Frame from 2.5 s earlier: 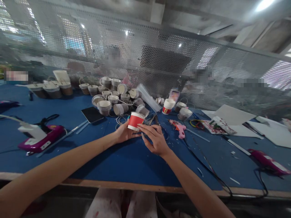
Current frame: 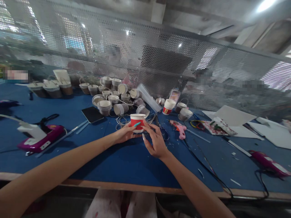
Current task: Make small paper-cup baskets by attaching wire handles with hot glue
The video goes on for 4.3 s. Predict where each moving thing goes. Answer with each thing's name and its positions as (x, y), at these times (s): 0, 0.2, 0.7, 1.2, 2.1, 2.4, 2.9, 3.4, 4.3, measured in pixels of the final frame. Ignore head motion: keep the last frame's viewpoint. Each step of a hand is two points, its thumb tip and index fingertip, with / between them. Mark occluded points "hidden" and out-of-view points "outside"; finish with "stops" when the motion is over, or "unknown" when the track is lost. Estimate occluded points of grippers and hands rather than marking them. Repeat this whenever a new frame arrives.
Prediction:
pink hot glue gun: (180, 128) (180, 128) (180, 128) (180, 128) (173, 116) (159, 118) (158, 119) stops
right hand: (146, 139)/(142, 126) (146, 140)/(142, 128) (145, 140)/(142, 127) (162, 128)/(164, 121) (170, 122)/(172, 123) (160, 126)/(162, 126) (159, 129)/(159, 127) (159, 130)/(161, 130) (158, 130)/(161, 129)

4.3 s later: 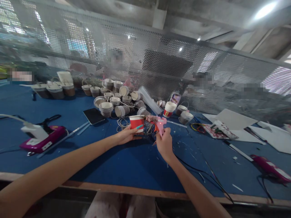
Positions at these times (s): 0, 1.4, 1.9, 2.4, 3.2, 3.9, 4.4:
pink hot glue gun: (160, 122) (162, 124) (162, 125) (163, 125) (164, 124) (179, 126) (179, 134)
right hand: (159, 133)/(162, 132) (156, 130)/(161, 130) (157, 130)/(161, 130) (158, 129)/(162, 129) (160, 130)/(163, 129) (173, 128)/(181, 128) (161, 129)/(164, 126)

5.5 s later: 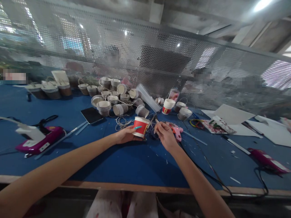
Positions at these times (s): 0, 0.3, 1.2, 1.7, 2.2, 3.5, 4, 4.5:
red and white paper cup: (140, 127) (141, 128) (142, 130) (141, 125) (136, 124) stops
pink hot glue gun: (176, 130) (176, 130) (176, 130) (176, 130) (176, 130) (163, 121) (158, 123) (159, 123)
left hand: (136, 130)/(144, 128) (136, 130)/(144, 129) (135, 132)/(146, 130) (134, 127)/(143, 127) (136, 131)/(140, 125) stops
right hand: (158, 124)/(158, 130) (157, 124)/(157, 128) (154, 125)/(154, 130) (159, 122)/(155, 125) (155, 126)/(158, 125) (156, 126)/(165, 127) (153, 128)/(163, 128) (155, 128)/(163, 129)

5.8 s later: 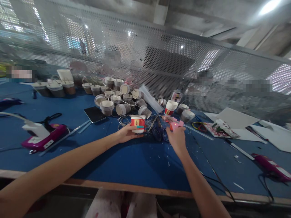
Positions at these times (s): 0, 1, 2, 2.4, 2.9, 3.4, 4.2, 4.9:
red and white paper cup: (138, 124) (142, 127) (144, 130) (143, 130) (144, 131) (143, 129) stops
pink hot glue gun: (175, 124) (182, 135) stops
left hand: (138, 127)/(142, 123) (141, 131)/(145, 127) (143, 137)/(146, 129) (141, 135)/(146, 128) (140, 137)/(147, 131) (142, 135)/(146, 129) (143, 136)/(146, 127) (142, 134)/(145, 128)
right hand: (168, 127)/(175, 127) (155, 130)/(152, 138) (162, 126)/(158, 126) (160, 126)/(157, 127) (159, 126)/(157, 128) (169, 123)/(171, 124) (152, 137)/(150, 136) (152, 132)/(153, 139)

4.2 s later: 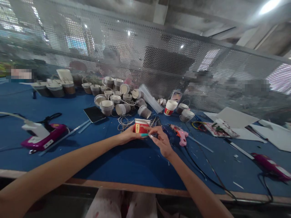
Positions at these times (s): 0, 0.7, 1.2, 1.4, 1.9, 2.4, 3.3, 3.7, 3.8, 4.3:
pink hot glue gun: (181, 134) (181, 134) (181, 134) (181, 134) (181, 134) (181, 134) (180, 124) (165, 122) (164, 123) (163, 124)
left hand: (143, 136)/(146, 126) (142, 134)/(145, 128) (142, 136)/(146, 130) (141, 135)/(146, 130) (140, 136)/(146, 130) (139, 137)/(148, 132) (140, 128)/(143, 124) (143, 128)/(144, 125) stops
right hand: (152, 137)/(150, 135) (151, 131)/(153, 138) (159, 125)/(156, 128) (158, 125)/(155, 129) (156, 126)/(154, 130) (155, 126)/(154, 131) (175, 126)/(188, 122) (161, 127)/(174, 122) (160, 128)/(172, 122) (159, 128)/(171, 122)

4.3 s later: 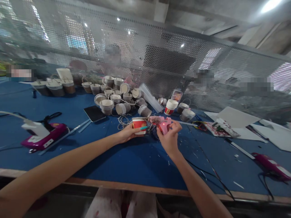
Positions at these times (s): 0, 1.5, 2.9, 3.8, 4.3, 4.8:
red and white paper cup: (140, 126) (139, 124) (144, 130) (144, 131) stops
pink hot glue gun: (163, 124) (167, 124) (183, 136) stops
left hand: (143, 129)/(144, 124) (140, 127)/(142, 123) (144, 135)/(147, 127) (143, 136)/(148, 130) (142, 138)/(149, 132) (141, 136)/(149, 132)
right hand: (160, 128)/(171, 121) (163, 127)/(173, 121) (159, 128)/(158, 133) (157, 125)/(156, 130) stops

